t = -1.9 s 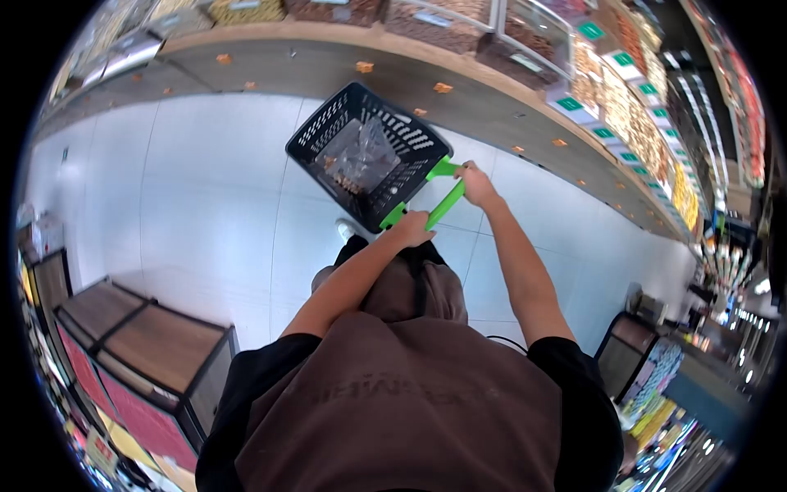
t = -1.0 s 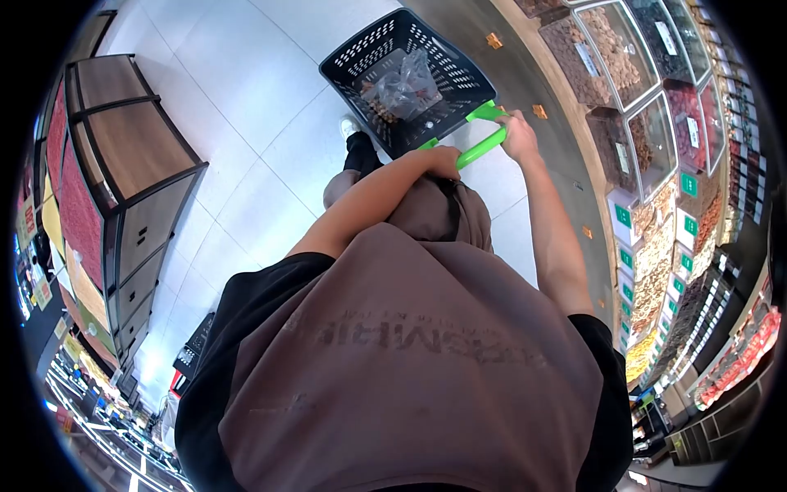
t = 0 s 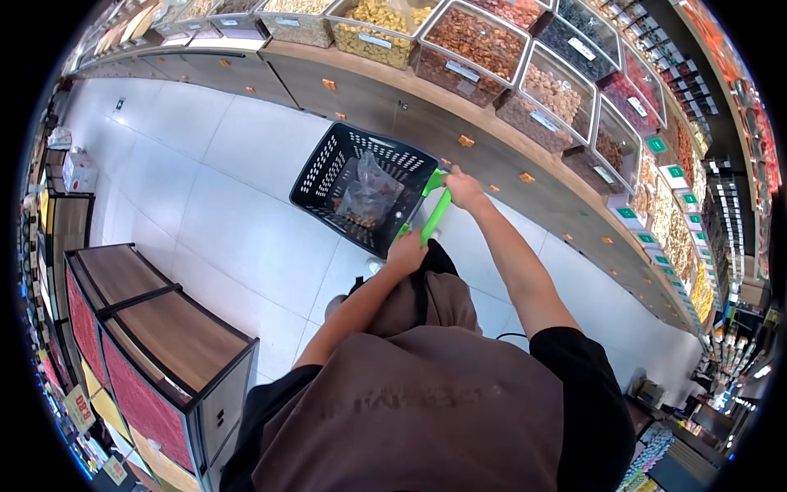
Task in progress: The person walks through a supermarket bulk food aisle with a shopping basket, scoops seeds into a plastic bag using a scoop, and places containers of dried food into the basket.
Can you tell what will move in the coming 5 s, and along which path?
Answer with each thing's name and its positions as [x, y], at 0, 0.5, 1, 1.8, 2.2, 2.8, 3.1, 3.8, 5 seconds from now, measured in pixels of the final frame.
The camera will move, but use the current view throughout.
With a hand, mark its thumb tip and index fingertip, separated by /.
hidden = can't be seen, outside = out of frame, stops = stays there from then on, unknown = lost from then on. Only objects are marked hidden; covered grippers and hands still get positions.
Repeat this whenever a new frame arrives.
black shopping basket with green handle: [365, 191] [317, 162] [272, 136] [204, 116] [182, 107] [165, 102] [152, 104] [145, 108] [152, 90]
clear plastic bag used for nuts: [368, 193] [326, 168] [287, 147] [223, 130] [202, 119] [184, 113] [169, 114] [162, 118] [169, 101]
left hand: [425, 244]/[417, 237] [351, 199]/[346, 200] [292, 147]/[287, 153] [198, 115]/[196, 122] [171, 108]/[169, 113] [152, 105]/[152, 111] [142, 97]/[141, 105] [147, 66]/[149, 73] [151, 42]/[156, 47]
right hand: [455, 192]/[445, 186] [376, 159]/[374, 156] [311, 121]/[311, 119] [212, 93]/[214, 90] [183, 86]/[186, 86] [161, 81]/[165, 80] [146, 81]/[149, 74] [143, 68]/[145, 68] outside

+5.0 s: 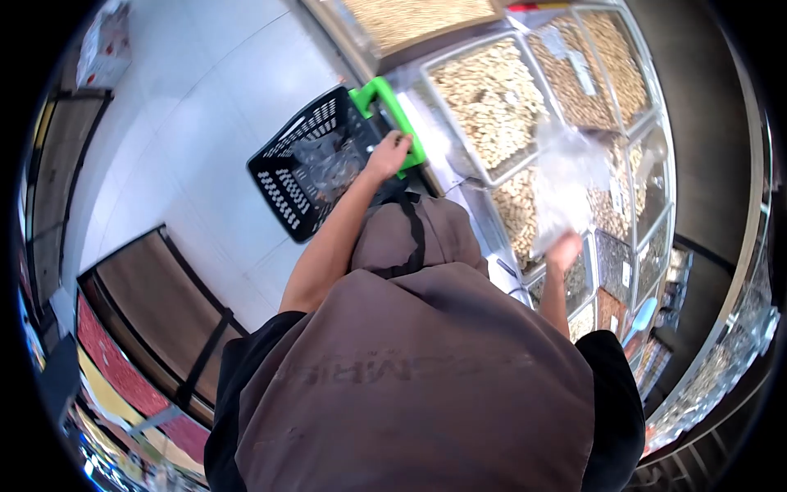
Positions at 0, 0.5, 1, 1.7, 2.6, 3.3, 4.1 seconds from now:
black shopping basket with green handle: [322, 160] [325, 170] [325, 170] [325, 170] [325, 170] [322, 191] [386, 304]
clear plastic bag used for nuts: [330, 166] [325, 167] [325, 167] [325, 167] [324, 164] [318, 190] [391, 300]
crumpled empty clear plastic bag: [566, 182] [582, 197] [579, 218] stops
left hand: [411, 135]/[404, 138] [256, 281]/[260, 283] [282, 262]/[284, 260] [363, 266]/[362, 267] [357, 262]/[358, 265] [378, 268]/[376, 261] [407, 339]/[400, 331]
right hand: [562, 237]/[562, 236] [575, 258]/[584, 257] [402, 260]/[404, 254] [347, 175]/[365, 170] [346, 177]/[352, 180] [400, 175]/[418, 174] [410, 345]/[423, 337]

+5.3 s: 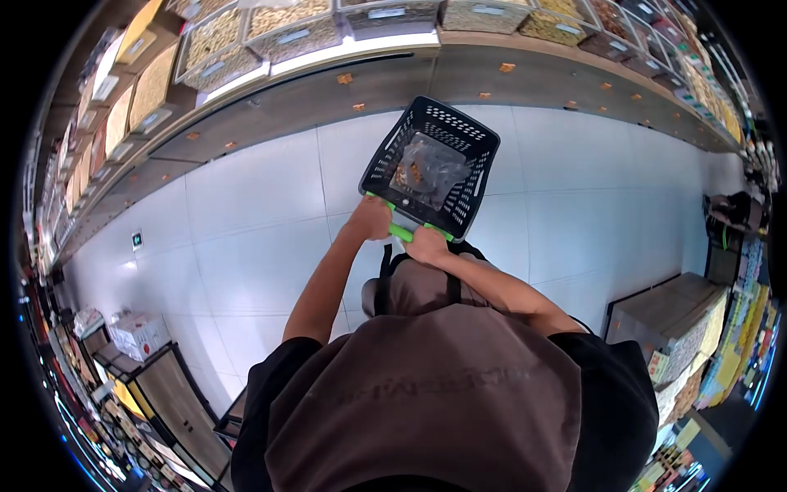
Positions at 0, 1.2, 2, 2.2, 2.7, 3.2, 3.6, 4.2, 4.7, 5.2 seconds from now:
black shopping basket with green handle: [430, 169] [573, 129] [628, 142] [634, 147] [630, 150] [626, 123] [624, 116] [621, 128] stops
clear plastic bag used for nuts: [430, 170] [553, 136] [585, 150] [591, 153] [606, 161] [598, 130] [589, 128] [588, 139] stops
left hand: [385, 229]/[380, 223] [540, 110]/[542, 105] [626, 112]/[626, 104] [639, 117]/[635, 107] [650, 105]/[644, 102] [641, 73]/[636, 70] [629, 67]/[627, 64] [602, 112]/[596, 116] [618, 156]/[613, 159] [645, 154]/[642, 159]
right hand: [402, 241]/[417, 240] [552, 132]/[551, 136] [629, 107]/[625, 115] [641, 105]/[639, 108] [655, 103]/[652, 105] [648, 70]/[645, 76] [636, 79]/[630, 87] [608, 129]/[601, 132] [622, 178]/[611, 177] [644, 169]/[635, 168]

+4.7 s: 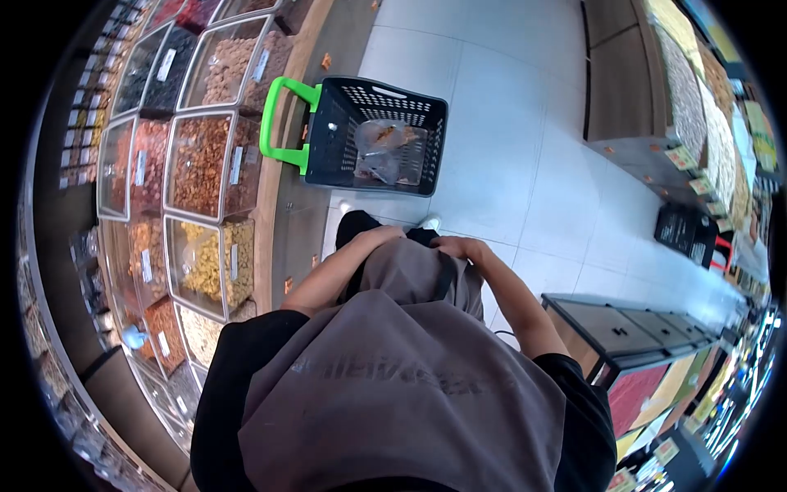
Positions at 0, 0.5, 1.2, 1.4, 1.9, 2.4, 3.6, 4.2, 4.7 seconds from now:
clear plastic bag used for nuts: [384, 150] [384, 150] [384, 150] [381, 151] [385, 135] [372, 123] [338, 235] [216, 341] [139, 267]
left hand: [403, 246]/[405, 248] [408, 212]/[415, 211] [378, 162]/[373, 158] [367, 137]/[346, 131] [352, 114]/[350, 121] [283, 109]/[293, 137] [259, 370]/[246, 344] [220, 341]/[214, 332] [140, 298]/[137, 281]
right hand: [433, 255]/[428, 247] [430, 219]/[427, 214] [405, 153]/[415, 152] [400, 138]/[408, 130] [415, 122]/[414, 129] [466, 81]/[452, 82] [324, 275]/[319, 269] [172, 348]/[165, 341] [115, 285]/[121, 278]

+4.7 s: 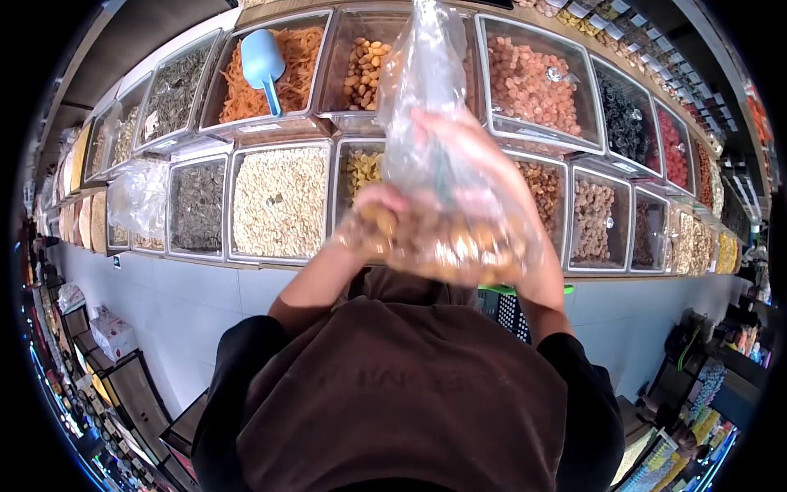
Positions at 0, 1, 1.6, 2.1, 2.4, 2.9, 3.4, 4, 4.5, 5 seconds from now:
clear plastic bag used for nuts: [440, 184] [419, 100] [403, 23] [416, 71] [387, 229] [415, 204] [402, 209] stops
clear bin lid with knob: [537, 82] [537, 82] [537, 82] [537, 82] [537, 82] [538, 82] [492, 86] [400, 56] [404, 62] [394, 64]
left hand: [396, 200]/[429, 203] [398, 110]/[393, 88] outside [365, 174]/[372, 151] [440, 286]/[451, 267] [410, 256]/[411, 225] [392, 227]/[377, 194] [347, 111]/[335, 78] [352, 97]/[342, 68] [350, 90]/[341, 66]
right hand: [415, 126]/[411, 117] [439, 115]/[453, 82] outside [547, 93]/[544, 72] [464, 179]/[468, 166] [545, 91]/[567, 85] [487, 68]/[504, 70] [396, 35]/[413, 35] [401, 36]/[422, 38] [392, 31]/[398, 35]

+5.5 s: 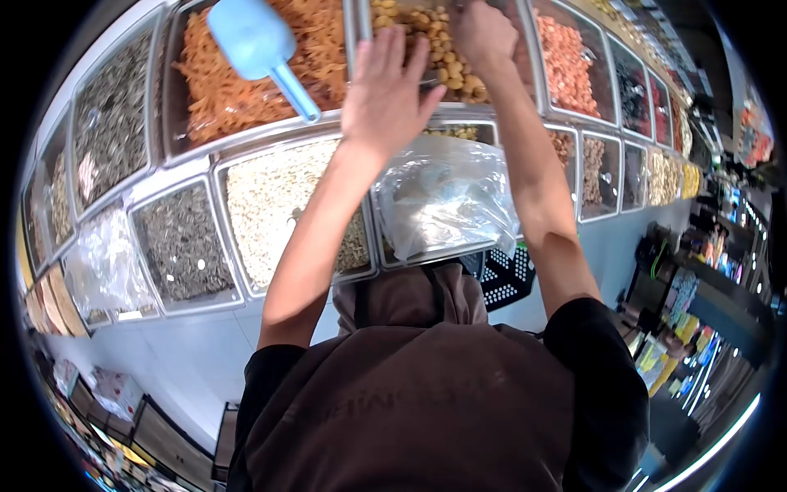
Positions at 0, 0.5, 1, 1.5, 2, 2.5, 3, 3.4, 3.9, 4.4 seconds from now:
black shopping basket with green handle: [502, 276] [502, 276] [502, 276] [502, 276] [502, 276] [502, 276] [510, 287] [505, 312] [517, 313] [508, 323]
clear plastic bag used for nuts: [445, 200] [445, 200] [446, 196] [514, 197] [561, 76] [564, 121] hidden hidden hidden hidden
clear bin lid with knob: [445, 43] [449, 52] [467, 55] [467, 55] [467, 55] [467, 55] hidden hidden hidden hidden
left hand: [442, 85]/[420, 39] [444, 86]/[426, 40] [422, 194]/[387, 164] [525, 205]/[516, 188] [566, 104]/[561, 64] [510, 250]/[507, 242] [398, 319]/[392, 317] [352, 311]/[341, 300] [419, 357]/[416, 345] [425, 393]/[422, 388]
right hand: [452, 10]/[475, 12] [448, 8]/[472, 16] [524, 173]/[545, 168] [563, 208]/[560, 204] [583, 81]/[579, 79] [570, 229]/[579, 228] [541, 238]/[536, 237] [506, 277]/[502, 278] [501, 286]/[496, 288] [474, 326]/[473, 333]

